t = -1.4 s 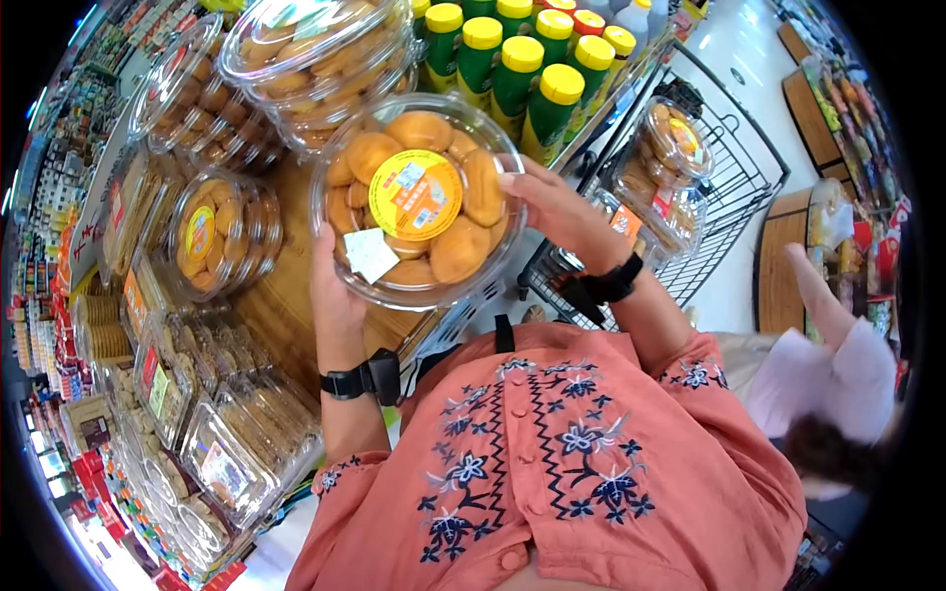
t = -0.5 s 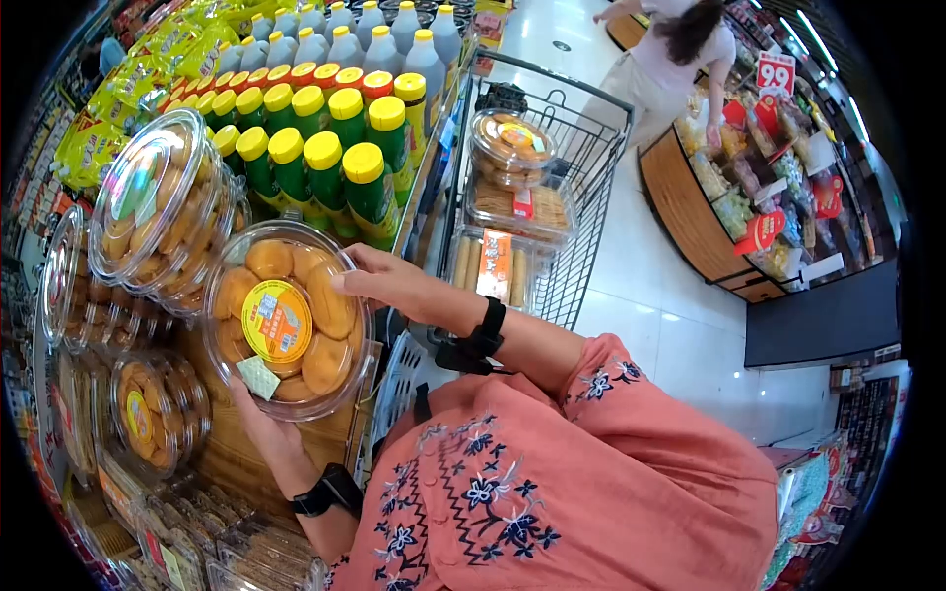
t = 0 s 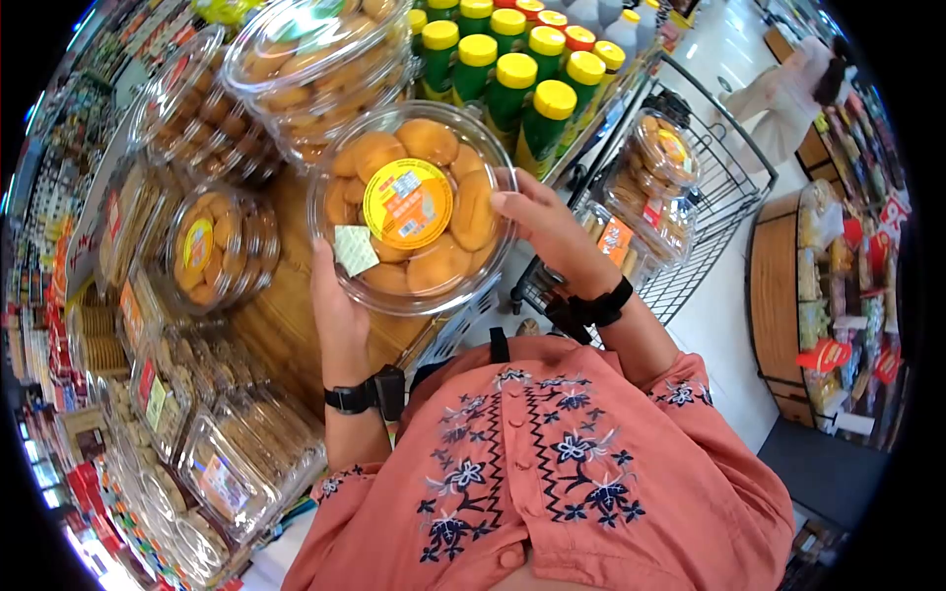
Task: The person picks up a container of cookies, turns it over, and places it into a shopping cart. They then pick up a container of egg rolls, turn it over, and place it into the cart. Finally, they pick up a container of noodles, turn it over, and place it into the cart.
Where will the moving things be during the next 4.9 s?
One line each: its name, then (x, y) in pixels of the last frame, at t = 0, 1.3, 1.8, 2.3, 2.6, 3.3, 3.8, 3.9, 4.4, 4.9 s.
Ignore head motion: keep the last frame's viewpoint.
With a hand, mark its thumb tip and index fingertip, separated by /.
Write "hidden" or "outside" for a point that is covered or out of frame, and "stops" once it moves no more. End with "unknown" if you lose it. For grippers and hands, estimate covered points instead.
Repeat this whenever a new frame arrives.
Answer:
round clear cookie tub with yellow label: (411, 208) (341, 258) (286, 308) (270, 312) (270, 299) (275, 270) (186, 249) (180, 247) stops
left hand: (317, 242)/(338, 221) (293, 279)/(333, 248) unknown
right hand: (500, 194)/(482, 177) (416, 280)/(395, 216) (379, 374)/(325, 298) (365, 386)/(304, 331) (359, 332)/(320, 289) (335, 256)/(329, 234) (231, 208)/(234, 215) (219, 205)/(224, 213) (211, 213)/(221, 218) (202, 217)/(218, 220)

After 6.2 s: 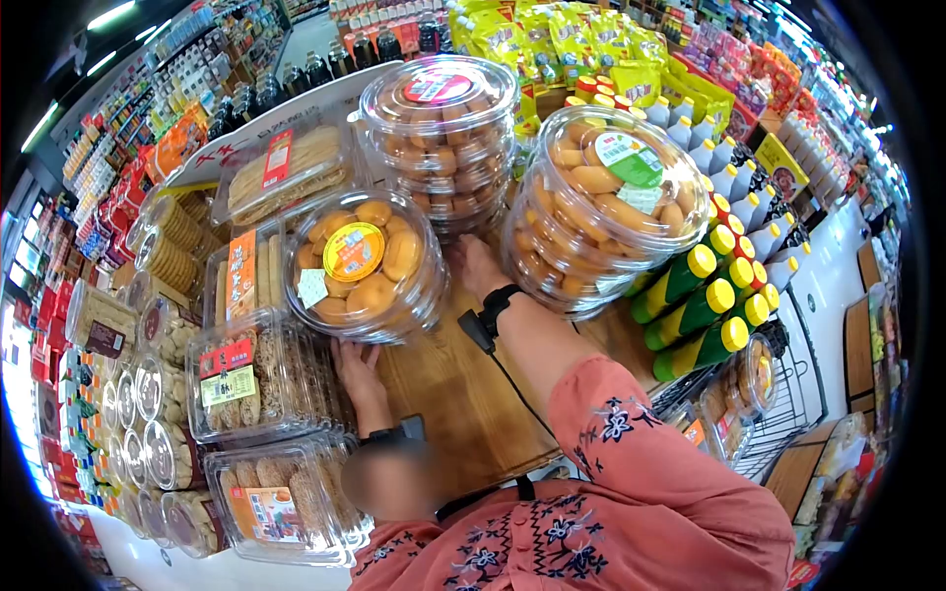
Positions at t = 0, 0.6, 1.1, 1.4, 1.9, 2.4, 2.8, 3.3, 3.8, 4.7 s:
round clear cookie tub with yellow label: (356, 260) (370, 258) (366, 256) (366, 255) (387, 260) stops
left hand: (340, 337)/(338, 328) (355, 335)/(350, 324) (341, 327)/(345, 317) (343, 329)/(350, 319) (362, 333)/(367, 320) (363, 328)/(368, 321) (358, 327)/(362, 317) (383, 359)/(384, 349) (580, 406)/(577, 409) (651, 414)/(637, 417)
right hand: (462, 234)/(454, 234) (470, 220)/(457, 216) (453, 269)/(445, 279) (449, 278)/(447, 284) (474, 295)/(468, 298) (469, 302)/(462, 304) (465, 319)/(458, 322) (510, 383)/(500, 386) (699, 439)/(684, 433) (760, 400)/(753, 401)

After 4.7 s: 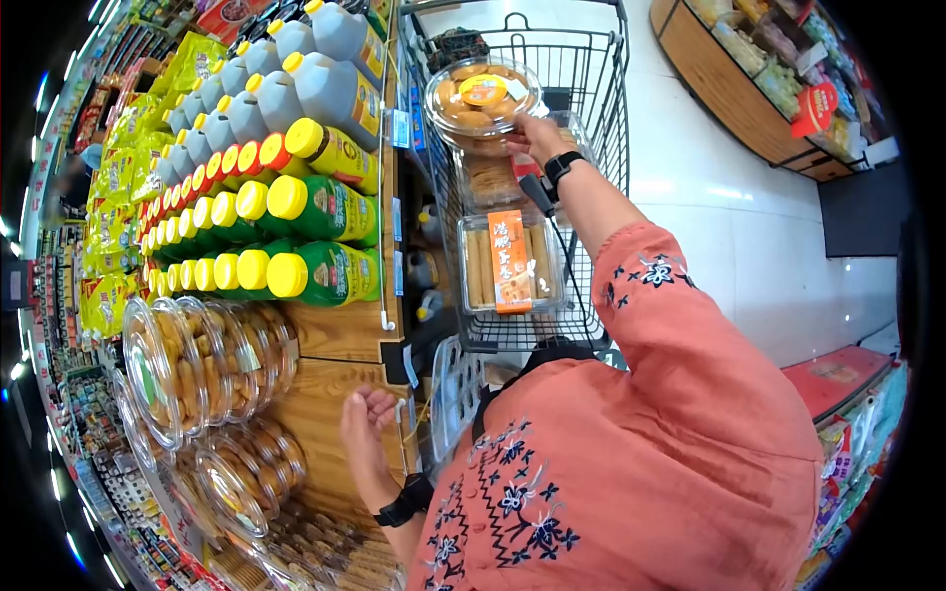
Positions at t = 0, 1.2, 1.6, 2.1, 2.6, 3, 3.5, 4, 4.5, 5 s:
round clear cookie tub with yellow label: (482, 98) (482, 301) (388, 389) (318, 429) (326, 459) (320, 451) (314, 467) (301, 503) (300, 510) (290, 524)
left hand: (352, 395)/(367, 388) (404, 334)/(419, 305) (326, 433)/(341, 401) (285, 478)/(288, 449) (321, 502)/(296, 486) (298, 497)/(298, 478) (298, 510)/(296, 487) (310, 523)/(309, 496) (312, 529)/(309, 502) (297, 568)/(287, 547)
right hand: (512, 113)/(511, 120) (569, 290)/(556, 286) (442, 353)/(442, 351) (321, 395)/(336, 389) (345, 427)/(356, 427) (337, 427)/(338, 418) (316, 454)/(320, 444) (275, 520)/(288, 510) (273, 526)/(281, 514) (280, 506)/(288, 494)

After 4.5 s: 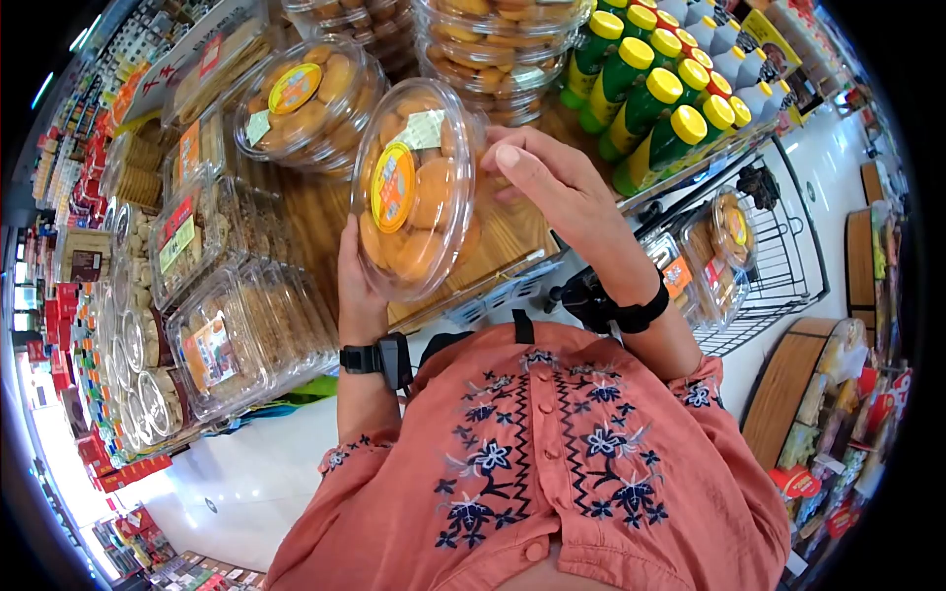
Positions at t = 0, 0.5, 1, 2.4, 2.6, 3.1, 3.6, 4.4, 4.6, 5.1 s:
round clear cookie tub with yellow label: (414, 188) (395, 181) (302, 94) (288, 77) stops
left hand: (354, 217)/(394, 198) (297, 223)/(324, 191) (199, 158)/(223, 128) (213, 123)/(232, 107) (213, 126)/(231, 112) (262, 144)/(233, 143) (390, 136)/(385, 126) (648, 223)/(642, 220) (647, 228)/(640, 225) (620, 243)/(610, 241)
right hand: (504, 154)/(493, 162) (492, 157)/(503, 165) (384, 34)/(387, 54) (339, 28)/(347, 40) (341, 29)/(351, 41) (452, 143)/(447, 159) (643, 243)/(626, 246) (727, 315)/(719, 312) (743, 282)/(732, 280) (735, 255)/(729, 255)

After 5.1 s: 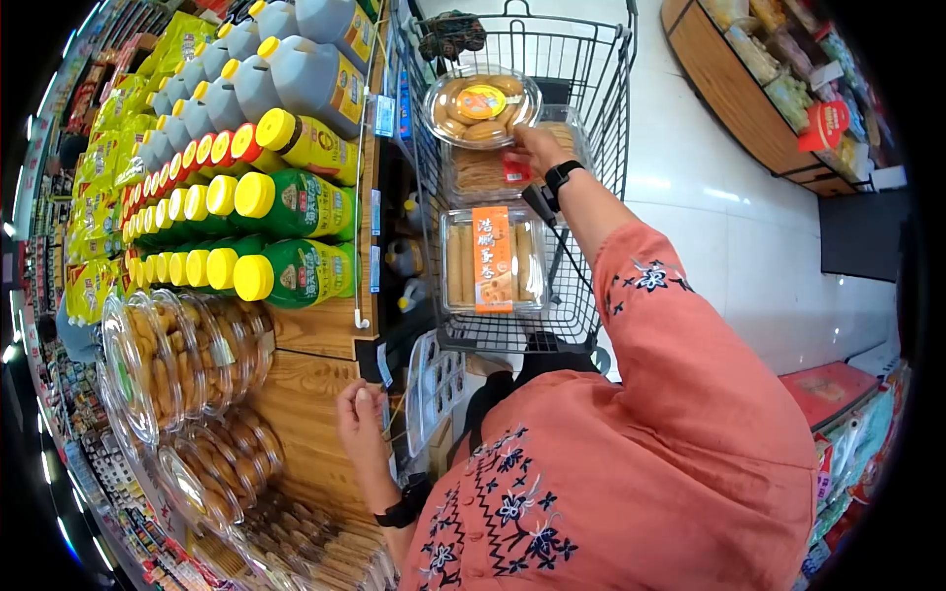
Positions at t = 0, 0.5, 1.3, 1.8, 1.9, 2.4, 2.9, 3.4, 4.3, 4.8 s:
round clear cookie tub with yellow label: (480, 106) (510, 150) (345, 407) (287, 453) (285, 457) (278, 460) (278, 455) (277, 450) (276, 459) (259, 482)
left hand: (362, 392)/(365, 383) (373, 361)/(377, 350) (283, 449)/(298, 413) (265, 502)/(264, 468) (268, 505)/(266, 471) (286, 507)/(286, 479) (299, 500)/(302, 469) (296, 493)/(300, 462) (288, 502)/(290, 467) (280, 525)/(277, 489)
right hand: (511, 126)/(510, 130) (572, 176)/(563, 173) (402, 377)/(399, 368) (290, 416)/(303, 411) (283, 424)/(299, 417) (238, 428)/(256, 417) (225, 425)/(240, 411) (226, 421)/(238, 408) (229, 432)/(239, 419) (210, 458)/(216, 443)

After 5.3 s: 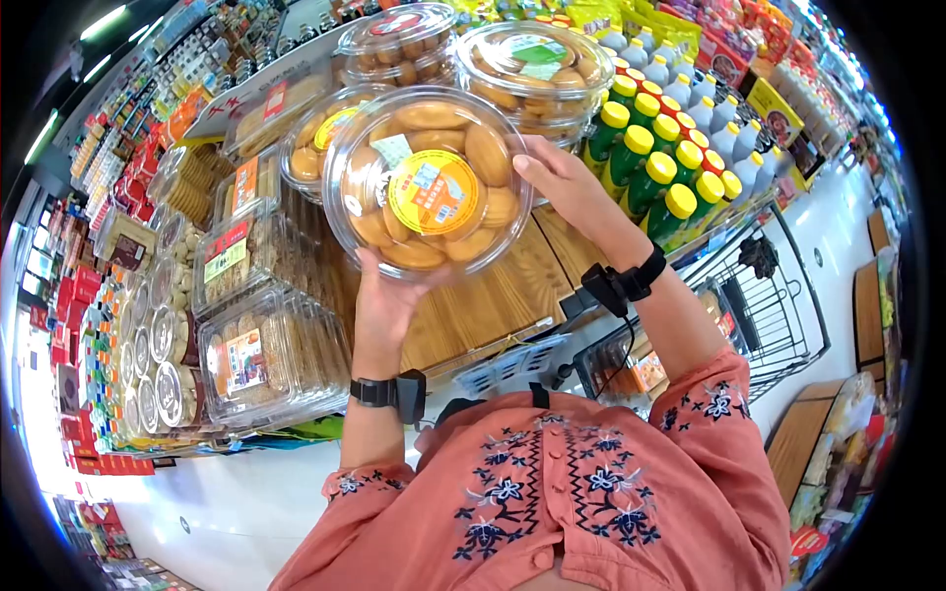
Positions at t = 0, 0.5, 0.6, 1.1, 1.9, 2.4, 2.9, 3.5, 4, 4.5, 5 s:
round clear cookie tub with yellow label: (429, 185) (381, 147) (367, 133) (322, 100) (340, 114) stops
clear egg roll box with orange label: (641, 369) (641, 369) (641, 369) (641, 369) (641, 369) (641, 369) (641, 369) (641, 369) (684, 360) (691, 361) (715, 360)
left hand: (361, 249)/(399, 222) (308, 216)/(348, 189) (290, 198)/(329, 176) (245, 146)/(271, 139) (257, 148)/(280, 135) (267, 149)/(281, 145) (491, 208)/(495, 205) (647, 319)/(638, 320) (638, 333)/(625, 332) (641, 337)/(632, 334) (650, 330)/(644, 335)
right hand: (520, 159)/(504, 145) (473, 110)/(459, 105) (455, 91)/(446, 96) (391, 57)/(393, 75) (393, 79)/(401, 93) (390, 82)/(392, 94) (590, 234)/(571, 245) (704, 401)/(696, 400) (677, 384)/(669, 389) (682, 388)/(681, 394) (711, 390)/(710, 398)

